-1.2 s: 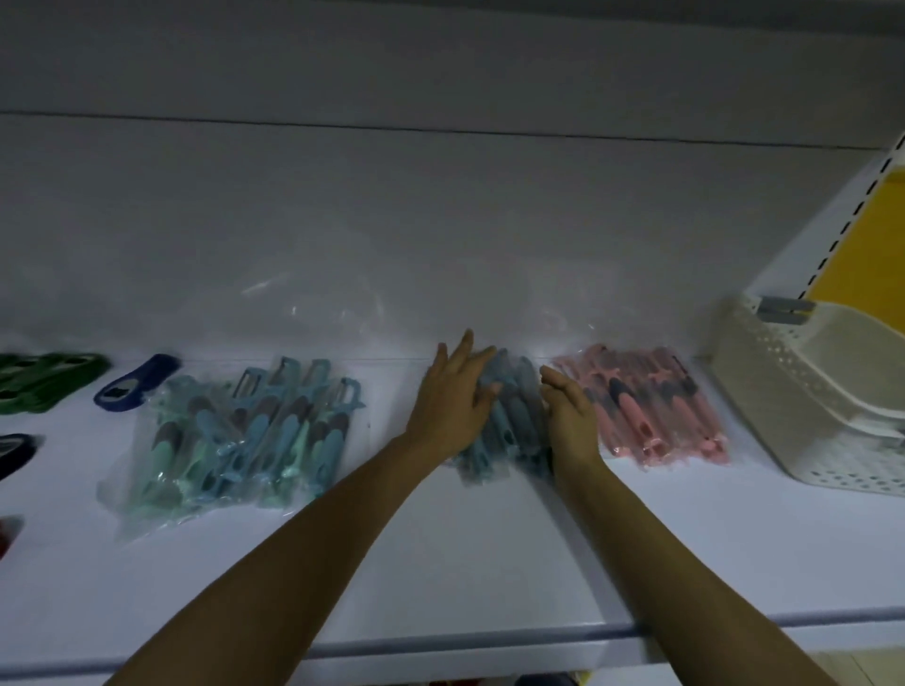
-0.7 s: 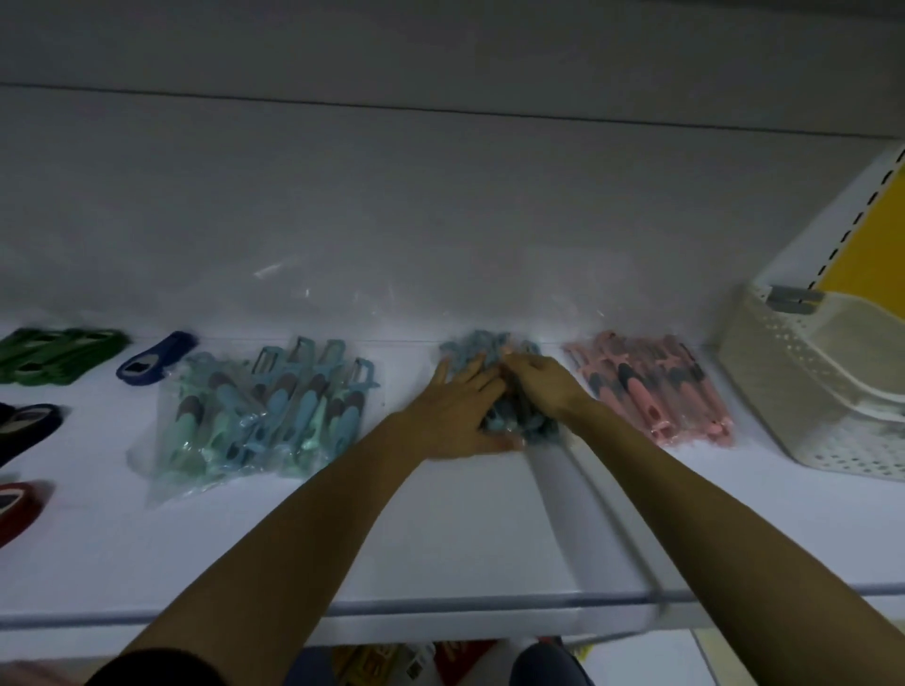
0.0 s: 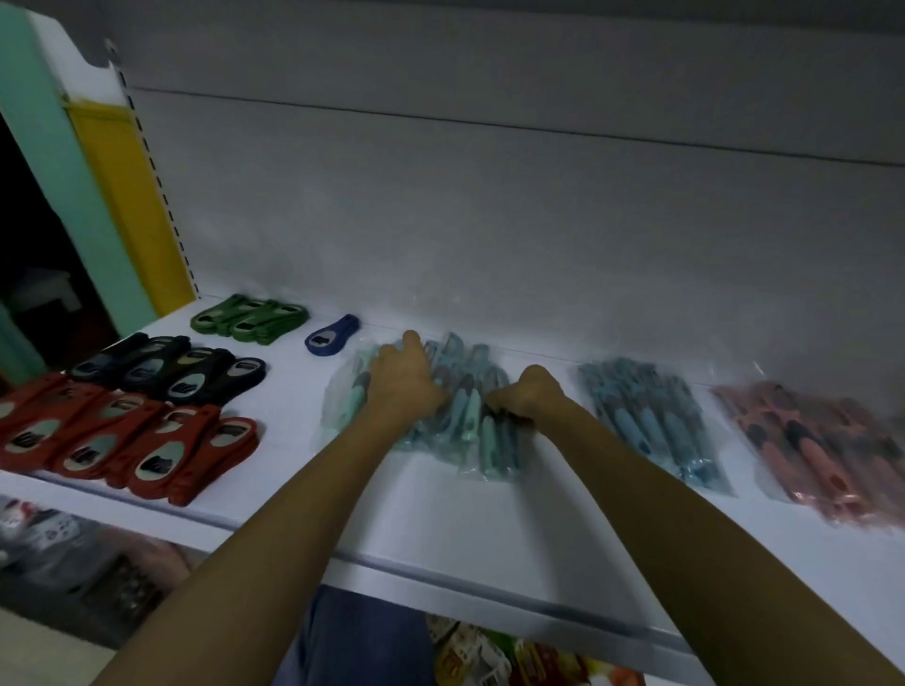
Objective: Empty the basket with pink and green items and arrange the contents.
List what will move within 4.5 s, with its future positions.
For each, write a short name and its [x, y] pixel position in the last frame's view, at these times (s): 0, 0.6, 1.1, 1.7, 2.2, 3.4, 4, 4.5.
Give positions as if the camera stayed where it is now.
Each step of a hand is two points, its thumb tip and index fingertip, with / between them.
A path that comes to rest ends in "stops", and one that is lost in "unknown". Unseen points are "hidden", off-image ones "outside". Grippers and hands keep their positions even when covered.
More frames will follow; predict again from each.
bunch of wrapped blue peelers: [651, 420] [651, 420] [651, 420] [651, 420] [651, 420] [651, 420] [623, 410] [641, 415]
small bunch of wrapped blue peelers: [447, 389] [430, 396] [444, 374] [500, 375] [652, 395] hidden hidden hidden
bunch of wrapped mint green peelers: [421, 413] [421, 413] [421, 413] [421, 413] [421, 413] [452, 404] [418, 404] [433, 396]
left hand: [446, 390]/[412, 349] [426, 369]/[407, 379] [448, 320]/[449, 343] [513, 330]/[506, 351] [649, 347]/[632, 357] [439, 370]/[448, 367] [493, 410]/[493, 386] [444, 369]/[369, 352]
right hand: [481, 401]/[507, 401] [453, 364]/[463, 371] [442, 321]/[431, 339] [511, 341]/[494, 350] [667, 335]/[645, 357] [481, 400]/[509, 387] [629, 382]/[656, 376] [443, 361]/[459, 385]

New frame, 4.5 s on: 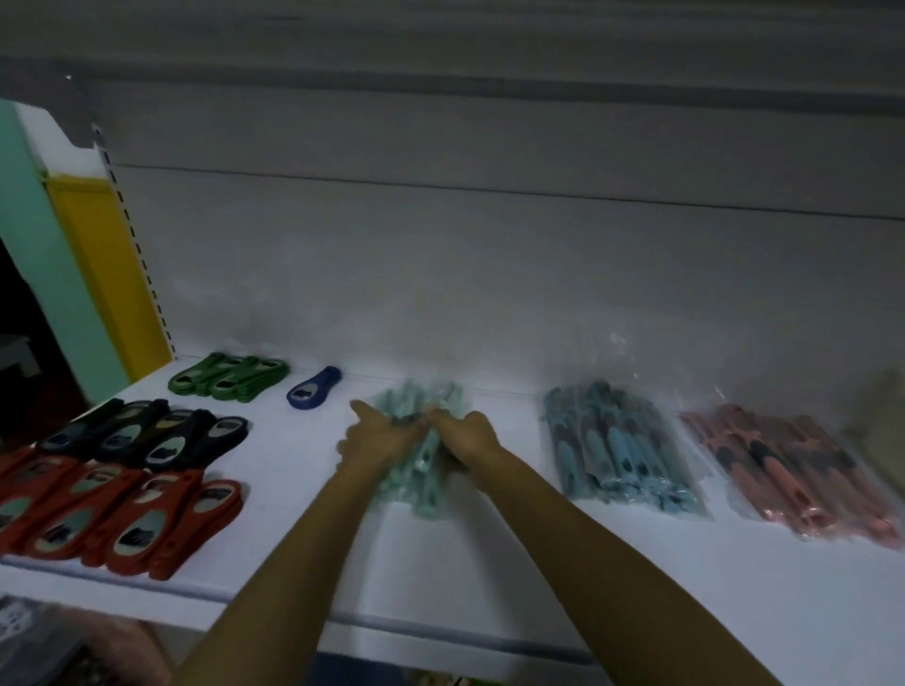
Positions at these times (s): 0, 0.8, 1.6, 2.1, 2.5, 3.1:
bunch of wrapped mint green peelers: [417, 443] [446, 417] [417, 428] [403, 416] [410, 422] [410, 422]
bunch of wrapped pink peelers: [789, 471] [789, 471] [789, 471] [789, 471] [789, 471] [743, 457]
left hand: [426, 415]/[352, 403] [454, 479]/[389, 374] [425, 502]/[415, 412] [485, 481]/[467, 392] [622, 486]/[622, 429] [844, 534]/[829, 467]
right hand: [425, 407]/[442, 429] [419, 433]/[418, 404] [439, 437]/[441, 412] [500, 412]/[490, 395] [632, 466]/[618, 458] [865, 500]/[870, 468]

